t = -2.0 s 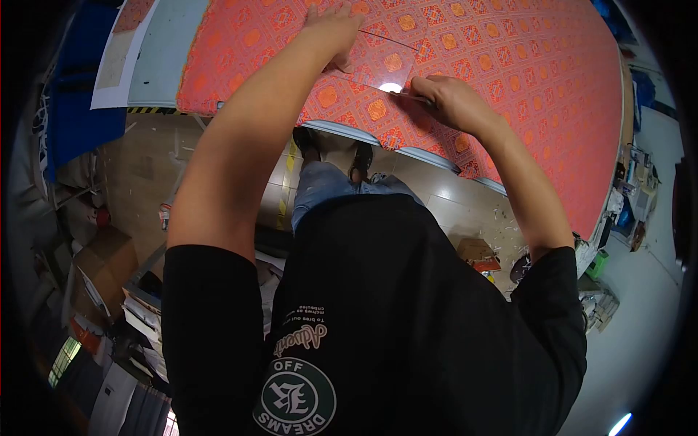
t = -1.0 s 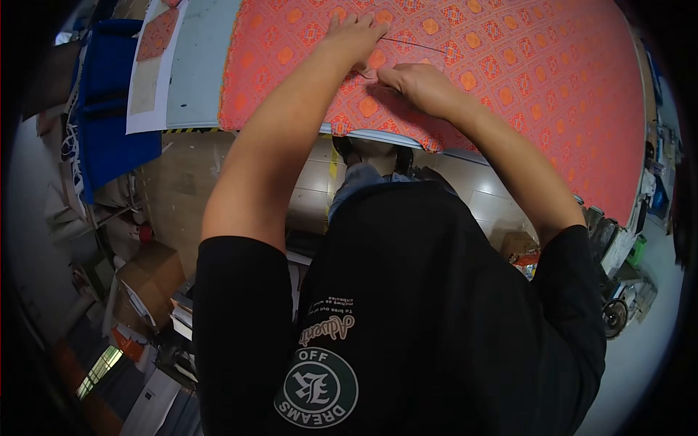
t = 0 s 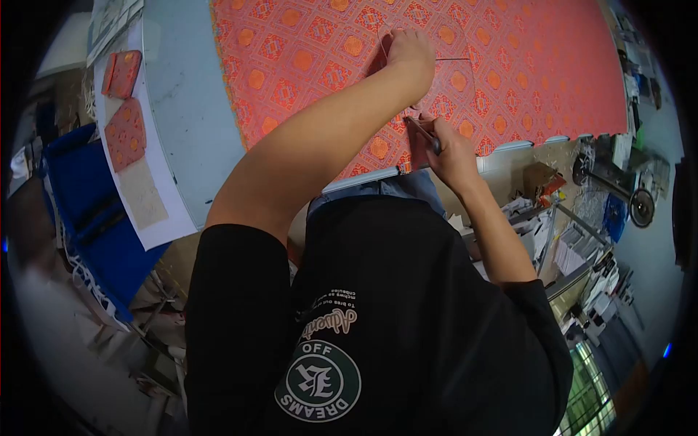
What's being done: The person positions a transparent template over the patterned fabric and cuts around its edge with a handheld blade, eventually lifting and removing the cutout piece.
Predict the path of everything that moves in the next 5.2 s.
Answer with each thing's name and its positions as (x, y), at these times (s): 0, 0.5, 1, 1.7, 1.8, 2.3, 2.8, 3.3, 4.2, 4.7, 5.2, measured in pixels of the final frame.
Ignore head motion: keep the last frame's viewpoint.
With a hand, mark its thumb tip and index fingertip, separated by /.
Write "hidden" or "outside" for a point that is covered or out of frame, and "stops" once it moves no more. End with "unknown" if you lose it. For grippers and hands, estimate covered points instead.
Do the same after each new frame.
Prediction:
transparent plastic template: (440, 61) (440, 61) (440, 61) (440, 61) (440, 61) (422, 58) (492, 61) (523, 55) (525, 65) (502, 73) (497, 65)
grey-handled utility knife: (425, 133) (415, 121) (399, 69) (382, 32) (383, 31) (404, 69) (492, 78) (530, 76) (527, 85) (537, 98) (538, 94)
arched red patterned fabric piece: hidden hidden hidden hidden hidden (368, 36) (389, 66) (425, 54) (305, 91) (329, 66) (329, 66)
left hand: (409, 97)/(417, 45) (407, 100)/(416, 57) (405, 45)/(413, 34) (424, 37)/(427, 31) (425, 39)/(428, 34) (383, 3)/outside (388, 41)/(393, 19) (423, 31)/(398, 14) (270, 75)/(233, 70) (503, 120)/(500, 91) (498, 109)/(491, 84)
right hand: (422, 141)/(426, 127) (410, 126)/(423, 122) (397, 72)/(403, 68) (382, 32)/(391, 32) (381, 31)/(392, 31) (395, 72)/(402, 55) (479, 82)/(486, 69) (523, 79)/(526, 68) (520, 88)/(526, 75) (528, 110)/(530, 100) (525, 109)/(530, 89)

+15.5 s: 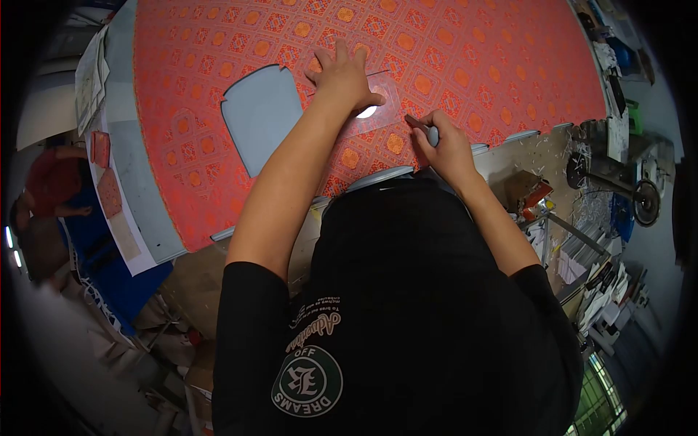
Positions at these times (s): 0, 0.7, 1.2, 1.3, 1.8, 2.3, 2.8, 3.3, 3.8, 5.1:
grey-handled utility knife: (424, 130) (421, 126) (394, 40) (390, 35) (392, 31) (378, 23) (387, 20) (385, 36) (380, 37) (341, 19)
right hand: (415, 130)/(423, 121) (410, 125)/(423, 119) (385, 43)/(395, 35) (382, 39)/(392, 31) (387, 37)/(392, 28) (379, 27)/(374, 20) (384, 29)/(379, 23) (376, 37)/(383, 31) (368, 36)/(377, 33) (339, 26)/(338, 17)

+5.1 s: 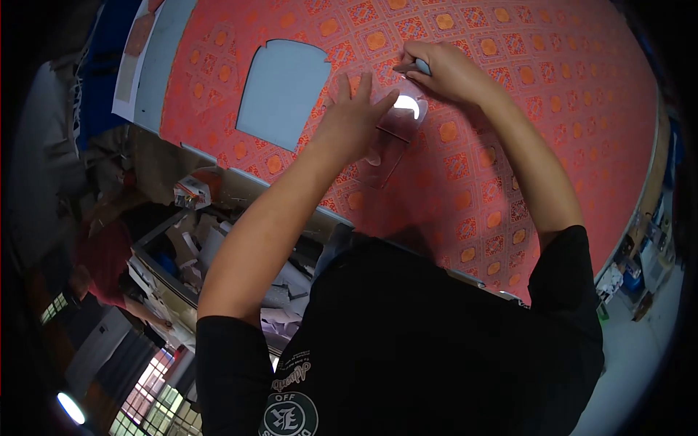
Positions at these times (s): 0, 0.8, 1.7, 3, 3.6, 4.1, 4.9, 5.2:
grey-handled utility knife: (413, 66) (361, 45) (352, 61) (357, 66) (413, 119) (387, 205) (386, 200) (356, 187)
left hand: (367, 156)/(396, 93) (369, 156)/(392, 97) (372, 160)/(390, 97) (356, 153)/(368, 98) (356, 148)/(373, 89) (344, 148)/(374, 90) stops
right hand: (405, 71)/(412, 62) (363, 56)/(357, 49) (348, 67)/(353, 57) (343, 69)/(365, 64) (402, 123)/(412, 115) (384, 212)/(386, 202) (386, 203)/(392, 199) (355, 189)/(361, 185)

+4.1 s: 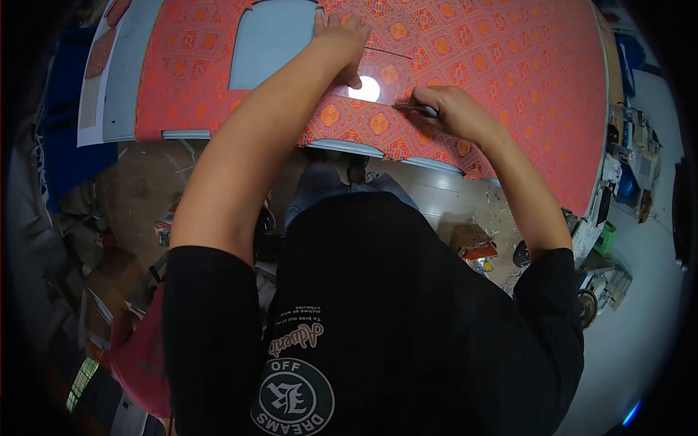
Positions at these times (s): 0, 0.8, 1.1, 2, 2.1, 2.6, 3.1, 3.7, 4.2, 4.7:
grey-handled utility knife: (418, 108) (413, 108) (380, 103) (336, 97) (334, 101) (319, 106) (322, 80) (326, 25) (333, 13) (357, 65)
left hand: (350, 82)/(368, 23) (347, 85)/(369, 22) (346, 83)/(367, 23) (328, 70)/(365, 27) (331, 71)/(368, 28) (336, 80)/(372, 38) (338, 52)/(363, 44) (361, 30)/(370, 32) (391, 43)/(397, 46) outside
right hand: (416, 117)/(416, 105) (414, 111)/(418, 105) (379, 105)/(384, 99) (331, 100)/(335, 92) (330, 105)/(335, 93) (314, 106)/(326, 105) (320, 79)/(332, 77) (325, 27)/(334, 24) (330, 12)/(342, 12) (344, 66)/(364, 53)

